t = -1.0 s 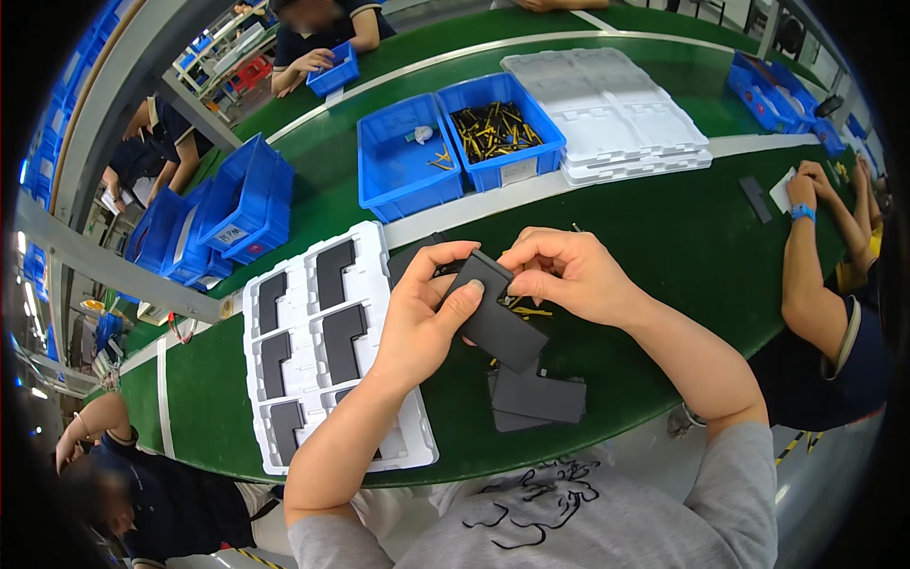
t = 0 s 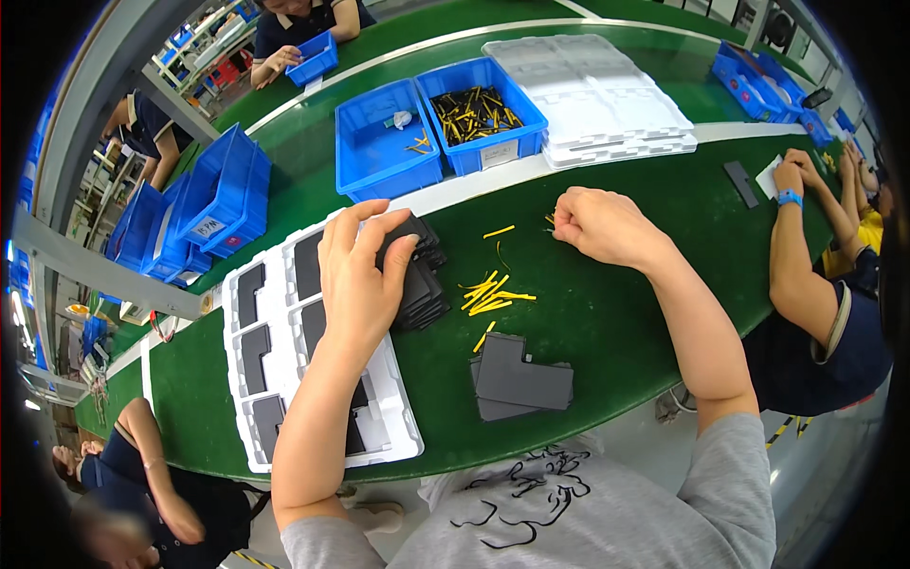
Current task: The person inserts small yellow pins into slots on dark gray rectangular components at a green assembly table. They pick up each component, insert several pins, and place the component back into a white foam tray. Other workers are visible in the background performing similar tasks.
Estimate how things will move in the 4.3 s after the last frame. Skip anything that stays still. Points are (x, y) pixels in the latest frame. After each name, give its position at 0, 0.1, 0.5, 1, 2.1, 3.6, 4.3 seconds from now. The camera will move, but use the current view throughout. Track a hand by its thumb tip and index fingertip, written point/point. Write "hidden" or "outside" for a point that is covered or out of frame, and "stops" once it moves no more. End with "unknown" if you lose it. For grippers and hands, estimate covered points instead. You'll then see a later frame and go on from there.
dark gray L-shaped component: (520, 378) (520, 378) (520, 378) (520, 378) (492, 302) (481, 307) (479, 312)
thin black and yellow strip: (550, 223) (535, 233) (494, 281) (513, 226) (479, 258) hidden hidden
left hand: (412, 241)/(405, 224) (432, 256)/(433, 240) (473, 293)/(477, 283) (484, 371)/(495, 317) (475, 282)/(466, 274) (470, 277)/(463, 251) (454, 268)/(458, 245)
right hand: (559, 233)/(566, 228) (549, 237)/(553, 235) (517, 281)/(511, 273) (524, 230)/(508, 221) (496, 264)/(491, 257) (487, 258)/(495, 267) (493, 275)/(482, 269)

